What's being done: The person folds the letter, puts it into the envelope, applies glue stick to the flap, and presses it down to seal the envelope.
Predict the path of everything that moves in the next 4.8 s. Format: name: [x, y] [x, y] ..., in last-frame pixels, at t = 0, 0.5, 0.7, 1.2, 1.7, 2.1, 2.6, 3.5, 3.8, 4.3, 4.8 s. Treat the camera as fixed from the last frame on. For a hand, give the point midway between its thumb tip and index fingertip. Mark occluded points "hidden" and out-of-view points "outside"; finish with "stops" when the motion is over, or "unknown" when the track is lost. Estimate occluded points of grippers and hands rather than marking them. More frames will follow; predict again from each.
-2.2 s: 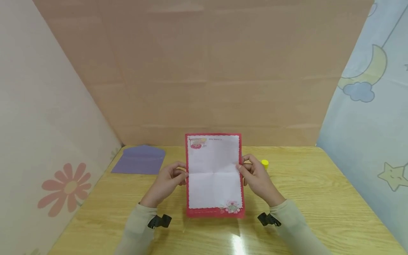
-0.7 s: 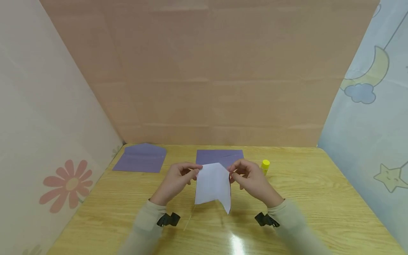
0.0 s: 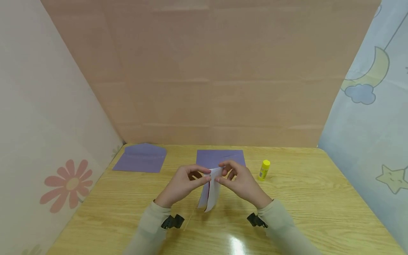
white letter sheet with red border: [212, 188] [210, 189] [212, 188] [214, 185] [222, 187] [221, 186] [237, 197] [245, 199] stops
purple envelope with open flap: [142, 159] [142, 159] [142, 159] [142, 159] [142, 159] [142, 159] [142, 159] [141, 159] [143, 166] [153, 178] [165, 185]
left hand: [214, 178] [212, 176] [208, 172] [204, 171] [207, 182] [205, 183] [181, 177] [155, 178] [159, 185] [172, 204] [188, 215]
right hand: [220, 174] [222, 177] [222, 176] [224, 178] [226, 174] [229, 177] [243, 188] [252, 189] stops

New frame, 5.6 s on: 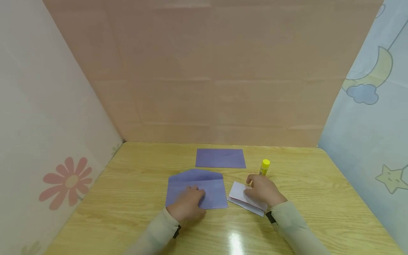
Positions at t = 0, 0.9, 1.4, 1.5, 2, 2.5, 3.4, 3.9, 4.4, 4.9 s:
white letter sheet with red border: [245, 198] [246, 199] [247, 194] [246, 189] [227, 166] [224, 168] [225, 169] [224, 169] [222, 174] [217, 175]
purple envelope with open flap: [196, 188] [198, 191] [199, 191] [200, 191] [204, 190] [208, 191] [209, 191] [211, 191] stops
left hand: [206, 208] [196, 200] [197, 200] [197, 200] [201, 198] [206, 197] [207, 196] stops
right hand: [251, 191] [252, 196] [255, 188] [254, 183] [238, 171] [237, 172] [238, 174] [239, 171] [236, 175] [229, 176]

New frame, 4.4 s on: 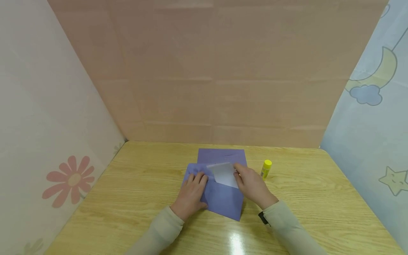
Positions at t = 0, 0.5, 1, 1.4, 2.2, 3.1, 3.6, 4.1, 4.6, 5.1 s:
white letter sheet with red border: [224, 174] [219, 175] [218, 176] [225, 164] [227, 159] hidden hidden hidden hidden hidden
purple envelope with open flap: [214, 191] [214, 192] [216, 191] [218, 176] [216, 172] [221, 176] [222, 176] [222, 181] [223, 192] [222, 193]
left hand: [210, 196] [211, 194] [212, 190] [201, 174] [204, 179] [206, 180] [207, 179] [197, 170] [199, 183] [206, 196]
right hand: [238, 175] [230, 176] [226, 182] [233, 174] [235, 168] [229, 174] [230, 174] [232, 176] [227, 188] [225, 192]

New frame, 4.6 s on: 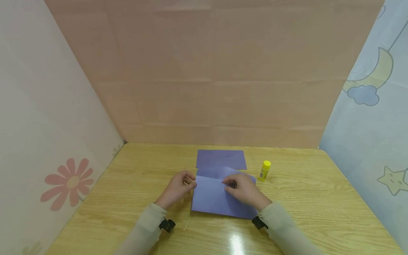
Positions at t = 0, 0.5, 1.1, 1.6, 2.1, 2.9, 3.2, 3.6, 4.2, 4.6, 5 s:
yellow glue stick: [265, 171] [265, 171] [265, 171] [265, 171] [265, 171] [262, 170] [254, 168] [235, 177] [216, 187] stops
yellow glue stick cap: [267, 164] [267, 164] [267, 164] [267, 164] [267, 164] [264, 163] [256, 160] [231, 164] [210, 174] stops
left hand: [198, 184] [205, 197] [211, 210] [210, 207] [210, 207] [212, 207] [217, 198] [221, 180] stops
right hand: [227, 189] [224, 193] [228, 193] [255, 163] [271, 165] [266, 176] [256, 176] [236, 183] [217, 195] stops

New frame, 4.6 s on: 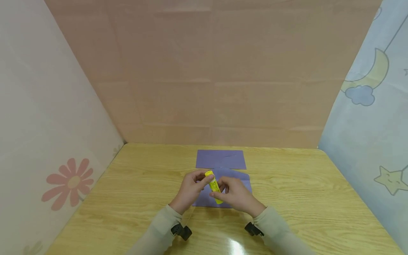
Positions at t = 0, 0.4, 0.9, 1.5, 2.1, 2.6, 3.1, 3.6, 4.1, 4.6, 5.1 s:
yellow glue stick: [214, 187] [215, 187] [215, 188] [216, 189] [218, 184] [217, 179] [201, 177] [198, 176] [203, 178] [205, 179] [201, 179]
yellow glue stick cap: [209, 174] [210, 174] [206, 174] [198, 169] [181, 186] stops
left hand: [217, 178] [218, 179] [215, 177] [206, 171] [184, 188] [196, 199] [209, 215] [209, 216] [210, 217] stops
right hand: [215, 196] [217, 196] [218, 196] [219, 197] [220, 189] [217, 181] [201, 177] [198, 176] [203, 180] [205, 181] [201, 180]

